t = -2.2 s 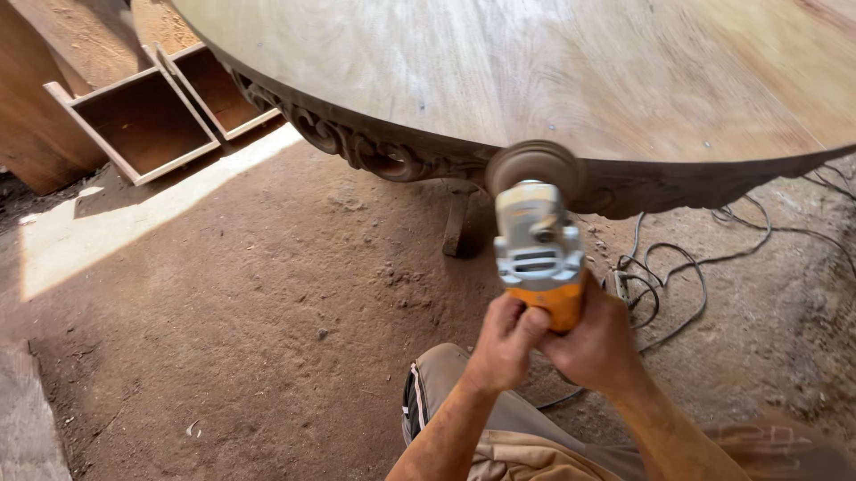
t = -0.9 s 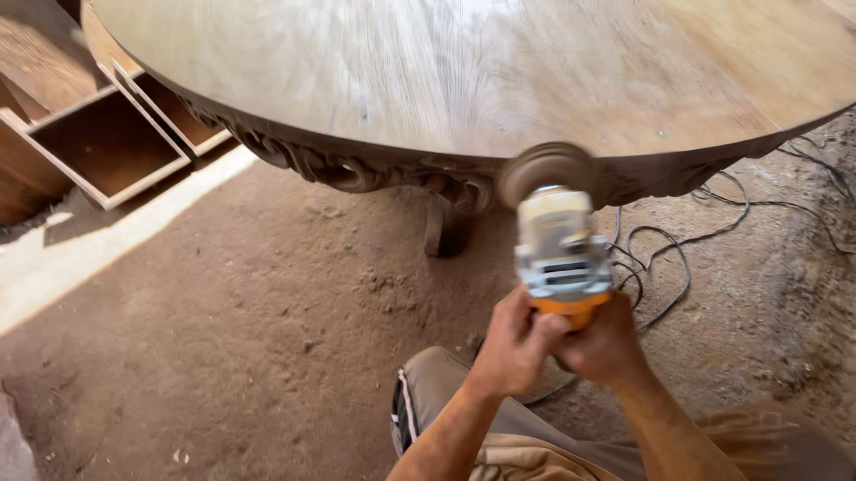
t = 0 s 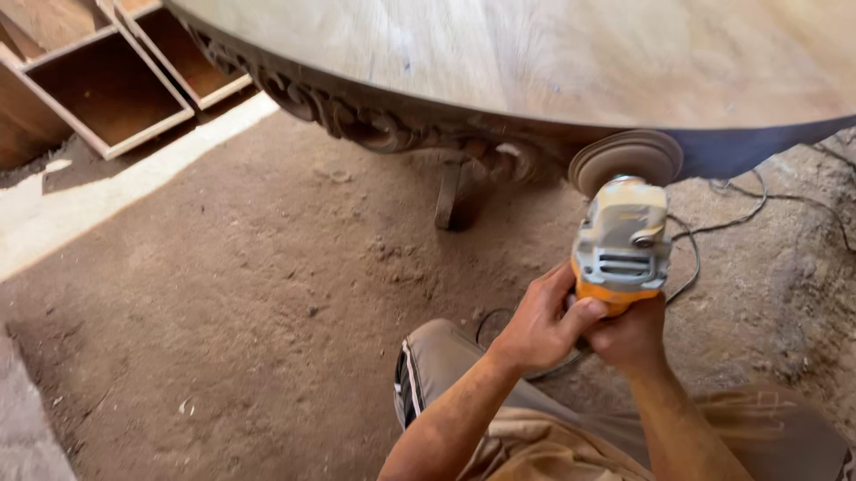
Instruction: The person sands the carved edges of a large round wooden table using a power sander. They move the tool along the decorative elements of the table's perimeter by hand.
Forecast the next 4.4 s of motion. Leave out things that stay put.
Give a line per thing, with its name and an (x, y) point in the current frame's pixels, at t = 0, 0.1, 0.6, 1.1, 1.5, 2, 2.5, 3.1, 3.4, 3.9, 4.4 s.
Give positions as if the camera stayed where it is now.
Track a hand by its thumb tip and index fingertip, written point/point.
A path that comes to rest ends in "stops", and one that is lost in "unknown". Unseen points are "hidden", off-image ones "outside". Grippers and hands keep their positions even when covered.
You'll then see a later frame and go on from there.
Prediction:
orange angle grinder with sanding disc: (622, 254) (614, 259) (609, 252) (571, 247) (602, 253) (754, 257) (625, 255) (813, 226) (771, 290) (580, 214) (853, 205)
left hand: (595, 306)/(597, 276) (598, 306)/(598, 277) (595, 303)/(600, 268) (586, 303)/(600, 282) (605, 310)/(614, 283) (738, 303)/(692, 244) (651, 298)/(635, 280) (734, 297)/(719, 245) (457, 122)/(447, 56) (405, 87)/(407, 40) (407, 62)/(402, 28)
right hand: (568, 301)/(578, 283) (569, 303)/(577, 290) (564, 299)/(572, 277) (553, 302)/(577, 265) (569, 304)/(589, 274) (658, 293)/(670, 269) (595, 297)/(614, 270) (766, 258)/(754, 229) (729, 343)/(731, 292) (582, 299)/(575, 254) (832, 242)/(790, 236)

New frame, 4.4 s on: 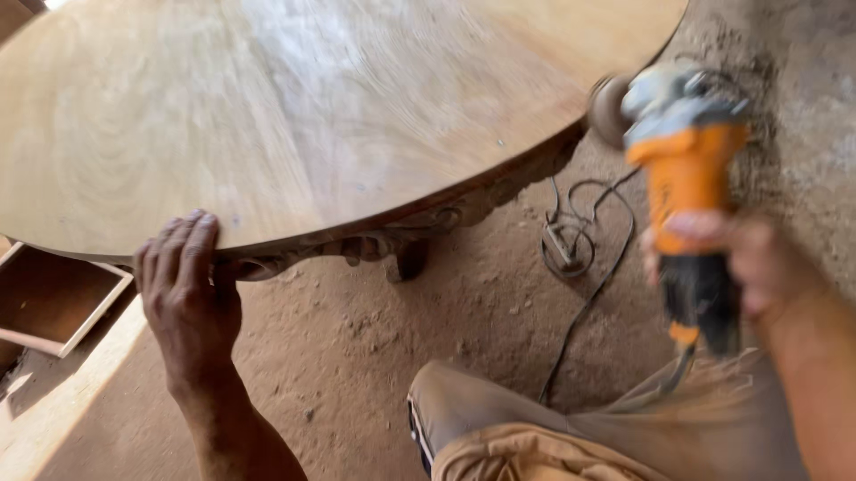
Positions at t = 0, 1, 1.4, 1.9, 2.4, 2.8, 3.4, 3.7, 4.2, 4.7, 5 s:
orange angle grinder with sanding disc: (686, 174) (661, 167) (695, 125) (461, 274) (590, 212) (467, 304) (731, 115) (596, 241) (681, 274) outside outside
black power cord: (568, 334) (568, 334) (568, 334) (568, 334) (568, 334) (568, 334) (568, 334) (568, 334) (568, 334) (431, 448) (546, 476)
left hand: (233, 238)/(210, 218) (250, 261)/(205, 207) (240, 263)/(183, 218) (248, 241)/(279, 209) (264, 251)/(284, 217) (261, 237)/(274, 226) (228, 254)/(233, 219) (241, 243)/(243, 196) (612, 433)/(702, 382) (458, 434)/(416, 469) (676, 305)/(659, 329)
right hand: (676, 225)/(654, 211) (726, 182)/(680, 182) (723, 150)/(701, 168) (465, 320)/(477, 294) (566, 258)/(566, 265) (486, 344)/(493, 309) (731, 154)/(705, 158) (611, 287)/(599, 274) (641, 322)/(606, 316) outside outside

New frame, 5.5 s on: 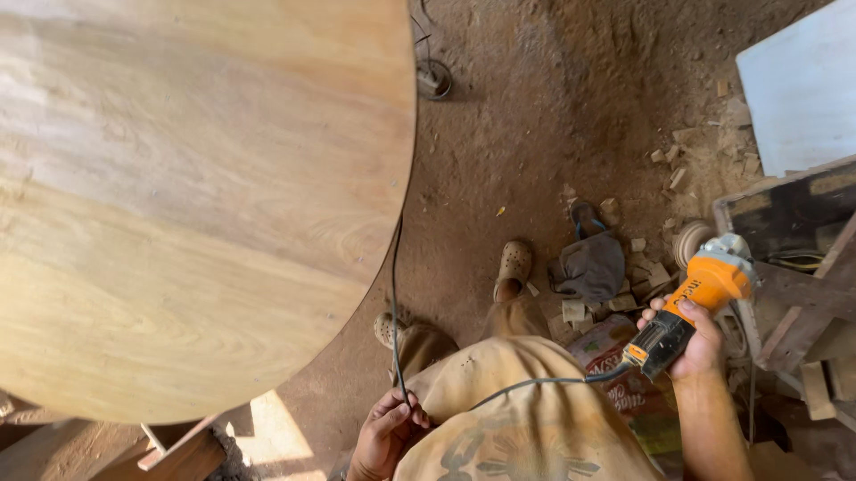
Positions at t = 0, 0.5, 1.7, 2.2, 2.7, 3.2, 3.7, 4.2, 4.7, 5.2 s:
orange angle grinder with sanding disc: (704, 290) (520, 275) (459, 275) (428, 267) (438, 245) (445, 234) (428, 271) (419, 281) (446, 286) (520, 307)
black power cord: (400, 374) (357, 324) (382, 287) (531, 307) stops
thin metal file: hidden hidden hidden (483, 248) (483, 248) (549, 199) (581, 230) (661, 160) (651, 170) hidden
left hand: (404, 405)/(410, 400) (326, 302)/(334, 300) (353, 320)/(365, 319) (422, 316)/(419, 282) (439, 285)/(440, 274) (446, 269)/(445, 256) (440, 285)/(437, 272) (439, 308)/(431, 297) (454, 326)/(447, 311) (505, 349)/(507, 308)
right hand: (686, 304)/(670, 296) (506, 292)/(499, 283) (444, 285)/(442, 281) (408, 296)/(411, 270) (477, 246)/(479, 236) (549, 215)/(552, 215) (580, 229)/(580, 233) (672, 141)/(686, 140) (605, 202)/(609, 199) (496, 331)/(496, 308)

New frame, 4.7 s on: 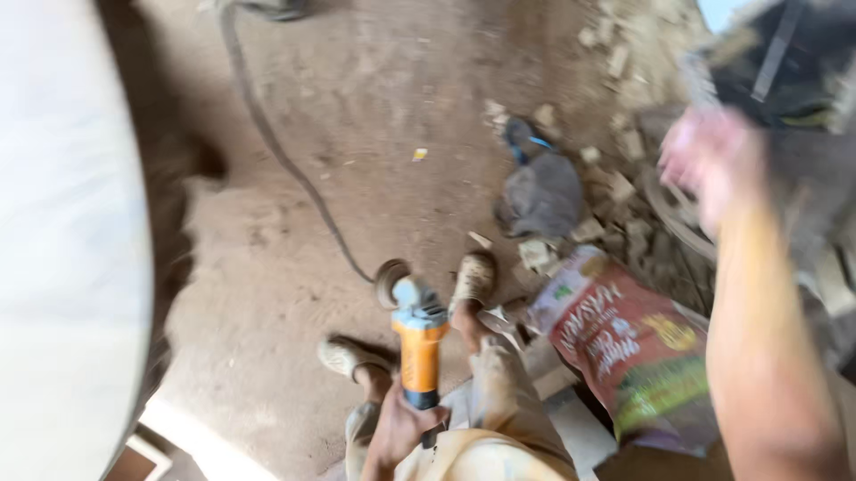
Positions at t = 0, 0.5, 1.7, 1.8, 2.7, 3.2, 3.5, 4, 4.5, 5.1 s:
orange angle grinder with sanding disc: (420, 341) (562, 367) (536, 261) (548, 258) (448, 396) (489, 350) (461, 347) (467, 368) (480, 348) (505, 272)
left hand: (443, 414)/(427, 386) (546, 459)/(534, 371) (526, 370)/(547, 342) (533, 362)/(556, 345) (489, 417)/(462, 366) (543, 407)/(498, 352) (516, 404)/(468, 357) (557, 428)/(494, 376) (565, 400)/(500, 347) (578, 345)/(498, 308)
right hand: (681, 141)/(687, 135) (522, 426)/(513, 373) (527, 301)/(512, 271) (535, 298)/(520, 265) (488, 418)/(461, 399) (491, 378)/(480, 362) (474, 396)/(457, 377) (474, 387)/(453, 358) (497, 387)/(467, 360) (490, 336)/(466, 297)

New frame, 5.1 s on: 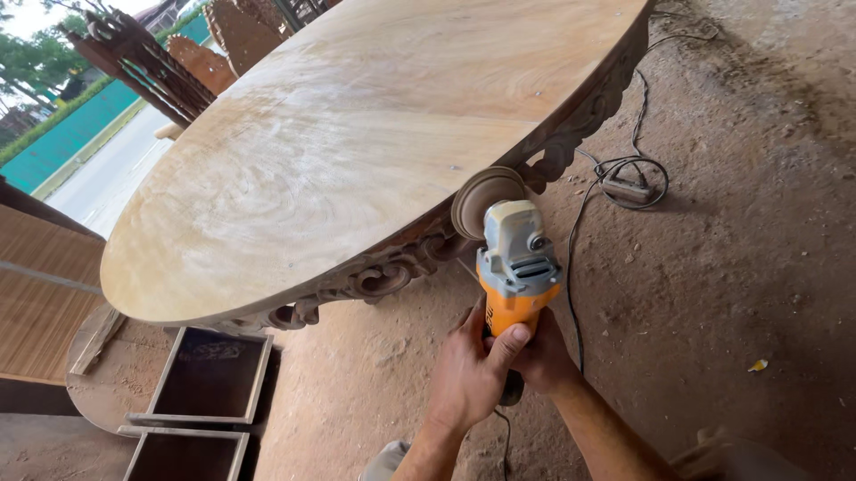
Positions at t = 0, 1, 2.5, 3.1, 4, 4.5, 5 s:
orange angle grinder with sanding disc: (518, 274) (512, 300) (471, 330) (487, 320) (471, 335) (514, 298) (456, 323)
left hand: (523, 327)/(499, 304) (514, 359)/(501, 318) (455, 393)/(470, 346) (468, 377)/(470, 329) (463, 397)/(462, 359) (508, 358)/(497, 317) (296, 290)/(285, 265)
right hand: (484, 345)/(491, 307) (496, 358)/(501, 323) (458, 381)/(461, 354) (466, 377)/(468, 348) (451, 395)/(453, 366) (492, 360)/(497, 317) (454, 388)/(450, 359)

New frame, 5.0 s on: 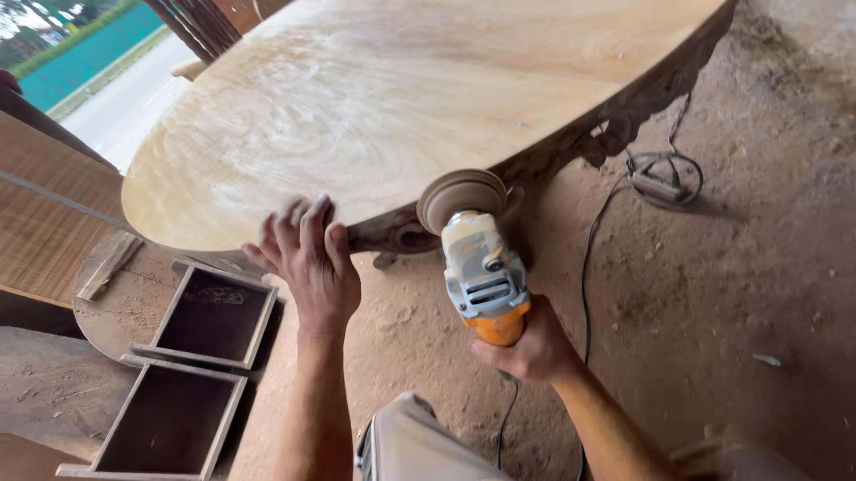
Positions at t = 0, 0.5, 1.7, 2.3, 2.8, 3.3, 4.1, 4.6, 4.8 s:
orange angle grinder with sanding disc: (487, 285) (627, 213) (482, 286) (519, 261) (550, 240) (481, 294) (498, 300) (635, 234) (610, 253)
left hand: (334, 228)/(321, 205) (341, 224)/(324, 205) (372, 225)/(348, 207) (377, 211)/(339, 189) (363, 231)/(337, 213) (344, 234)/(339, 219) (365, 238)/(362, 216) (371, 249)/(352, 229) (359, 250)/(351, 231)
right hand: (478, 348)/(477, 320) (575, 264)/(582, 231) (487, 329)/(485, 297) (453, 273)/(454, 256) (529, 282)/(529, 266) (480, 343)/(482, 318) (498, 348)/(498, 319) (593, 287)/(590, 254) (569, 313)/(565, 277)

